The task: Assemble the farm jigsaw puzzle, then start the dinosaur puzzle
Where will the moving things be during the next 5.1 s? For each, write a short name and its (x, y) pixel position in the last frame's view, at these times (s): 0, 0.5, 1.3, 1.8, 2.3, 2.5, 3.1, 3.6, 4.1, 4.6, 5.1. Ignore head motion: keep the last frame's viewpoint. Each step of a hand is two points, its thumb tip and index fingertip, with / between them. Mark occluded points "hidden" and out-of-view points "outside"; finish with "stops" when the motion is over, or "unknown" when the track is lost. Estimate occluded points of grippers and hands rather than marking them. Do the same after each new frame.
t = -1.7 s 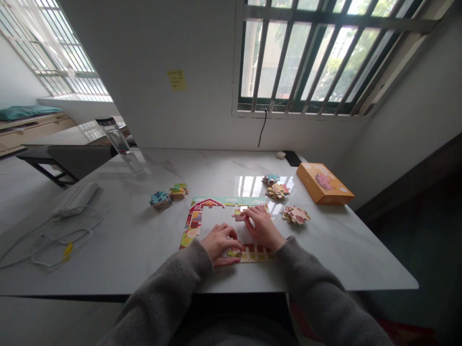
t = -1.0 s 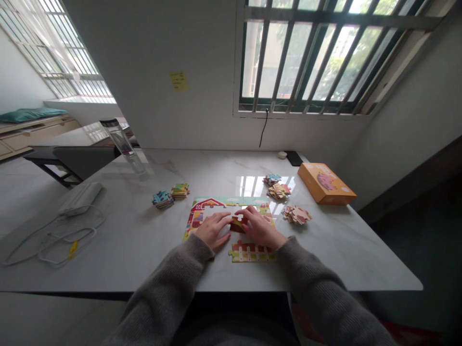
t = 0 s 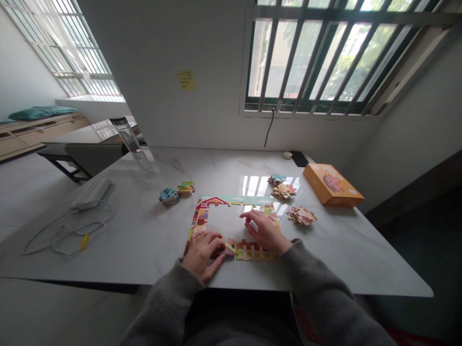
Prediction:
brown and green edge puzzle piece: (229, 247) (228, 249) (228, 252) (228, 254) (221, 254) (221, 255) (223, 253) (228, 246) stops
left hand: (222, 255)/(225, 248) (221, 257)/(225, 252) (218, 258)/(224, 249) (217, 258)/(225, 251) (212, 258)/(220, 246) (212, 256)/(218, 249) (210, 256)/(216, 250) (205, 246)/(208, 236) (194, 258)/(194, 231) (196, 248)/(197, 227) (197, 243)/(197, 224)
right hand: (248, 223)/(240, 219) (240, 259)/(230, 255) (238, 263)/(233, 263) (241, 258)/(232, 251) (239, 259)/(230, 254) (238, 260)/(230, 255) (239, 260)/(230, 256) (242, 260)/(231, 256) (274, 260)/(265, 244) (273, 250)/(264, 241) (271, 245)/(264, 238)

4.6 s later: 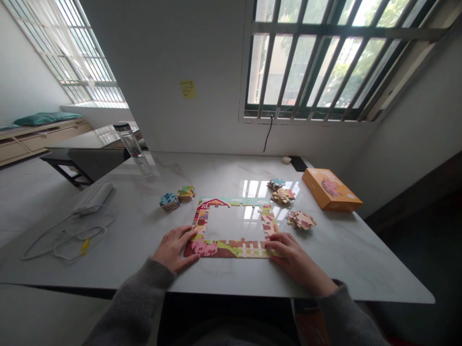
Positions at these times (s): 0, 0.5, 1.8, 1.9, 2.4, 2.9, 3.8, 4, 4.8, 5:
stack of pinkish puzzle pieces: (302, 220) (302, 220) (296, 215) (288, 214) (241, 212) (235, 209) (235, 214) stops
red and white patterned puzzle piece: hidden hidden hidden hidden (296, 220) (296, 220) (293, 218) (294, 215) (245, 211) (238, 207)
left hand: (196, 253)/(197, 232) (197, 248)/(197, 229) (200, 239)/(204, 227) (206, 239)/(211, 228) (247, 218)/(242, 215) (234, 217)/(233, 209) (234, 221)/(233, 209) (236, 220)/(233, 210) (241, 220)/(234, 208) (235, 220)/(233, 206)
right hand: (272, 255)/(263, 246) (271, 250)/(263, 243) (290, 220)/(289, 205) (283, 221)/(281, 204) (243, 225)/(243, 195) (259, 218)/(257, 201) (289, 223)/(297, 213) (291, 218)/(297, 219) (247, 211)/(246, 207) (244, 212)/(241, 208)

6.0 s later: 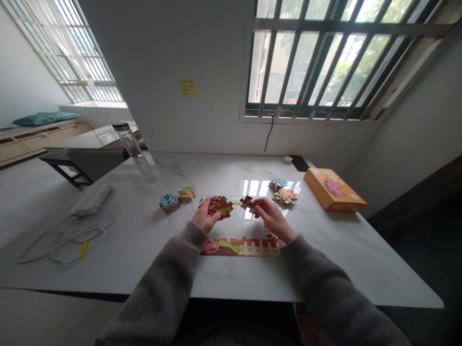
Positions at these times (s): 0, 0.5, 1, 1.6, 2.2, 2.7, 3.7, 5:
stack of pinkish puzzle pieces: (219, 207) (176, 223) (175, 222) (170, 225) (173, 222) (176, 220) (219, 212) (227, 219)
red and white patterned puzzle piece: (248, 204) (240, 216) (242, 221) (242, 222) (241, 222) (240, 222) (269, 213) hidden
yellow-green and orange puzzle piece: (224, 209) (179, 225) (178, 223) (177, 221) (177, 219) (181, 219) (223, 210) (273, 211)
left hand: (222, 213)/(220, 199) (171, 216)/(176, 211) (170, 218)/(171, 212) (197, 225)/(202, 224) (172, 222)/(167, 214) (182, 224)/(177, 209) (223, 213)/(217, 201) (233, 223)/(231, 210)
right hand: (255, 206)/(253, 206) (248, 214)/(244, 209) (248, 218)/(246, 216) (251, 226)/(250, 221) (250, 225)/(248, 220) (250, 225)/(248, 220) (274, 207)/(272, 207) (281, 207)/(277, 205)

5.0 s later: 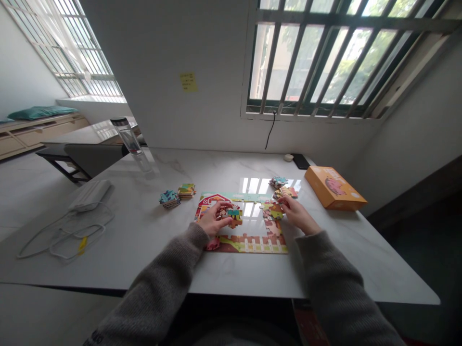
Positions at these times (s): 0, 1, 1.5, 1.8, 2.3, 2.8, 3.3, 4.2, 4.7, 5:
teal and orange puzzle piece: (235, 214) (265, 205) (276, 212) stops
pale pink and brown puzzle piece: hidden (234, 214) (234, 213) (236, 213) (239, 211) (242, 209) (244, 207) (245, 209) (248, 205) (237, 206)
light green puzzle piece: hidden hidden hidden hidden hidden (230, 212) (234, 215) (230, 215) (226, 205) (220, 199)
left hand: (234, 220)/(232, 207) (235, 222)/(232, 207) (236, 220)/(230, 206) (236, 218)/(230, 207) (236, 223)/(233, 206) (234, 216)/(230, 207) (237, 223)/(234, 209) (230, 220)/(228, 212) (223, 206)/(221, 203) (219, 199)/(213, 198)
right hand: (281, 204)/(277, 203) (268, 200)/(268, 201) (278, 207)/(278, 205) (247, 211)/(246, 208) (243, 210)/(246, 210) (248, 207)/(250, 209) (244, 210)/(247, 205) (246, 210)/(247, 204) (248, 206)/(251, 203) (238, 209)/(240, 206)

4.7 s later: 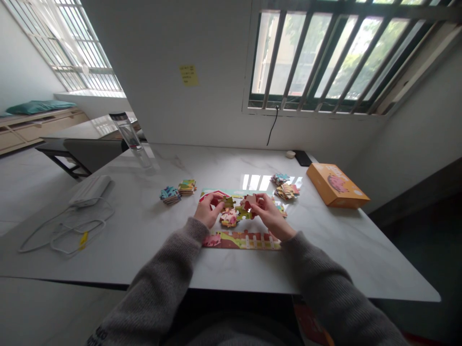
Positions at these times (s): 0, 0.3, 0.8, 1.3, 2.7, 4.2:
pale pink and brown puzzle piece: (250, 202) (238, 203) (233, 216) stops
light green puzzle piece: (227, 202) (221, 195) (226, 201) (233, 205) (248, 204) (242, 202)
left hand: (224, 202)/(222, 200) (220, 195)/(213, 194) (224, 199)/(221, 196) (229, 204)/(224, 201) (229, 208)/(229, 207) (232, 219)/(233, 208)
right hand: (249, 203)/(253, 199) (239, 206)/(241, 202) (236, 209)/(232, 209) (242, 211)/(236, 201) (253, 208)/(252, 203) (249, 208)/(246, 205)

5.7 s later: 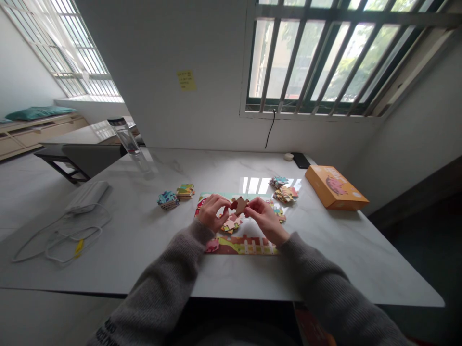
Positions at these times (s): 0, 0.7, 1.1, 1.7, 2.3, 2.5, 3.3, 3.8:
pale pink and brown puzzle piece: (240, 205) (239, 202) (242, 207) (253, 223) (256, 230) (260, 233) stops
left hand: (227, 208)/(231, 208) (232, 210)/(233, 203) (235, 214)/(233, 208) (240, 226)/(243, 218) (245, 228)/(249, 228) (254, 238)/(258, 236) (255, 247)/(261, 242) (257, 252)/(264, 240)
right hand: (244, 207)/(248, 208) (253, 202)/(253, 196) (248, 213)/(244, 201) (258, 228)/(254, 217) (266, 235)/(262, 232) (266, 236)/(262, 232) (271, 231)/(266, 234) (269, 230)/(265, 234)

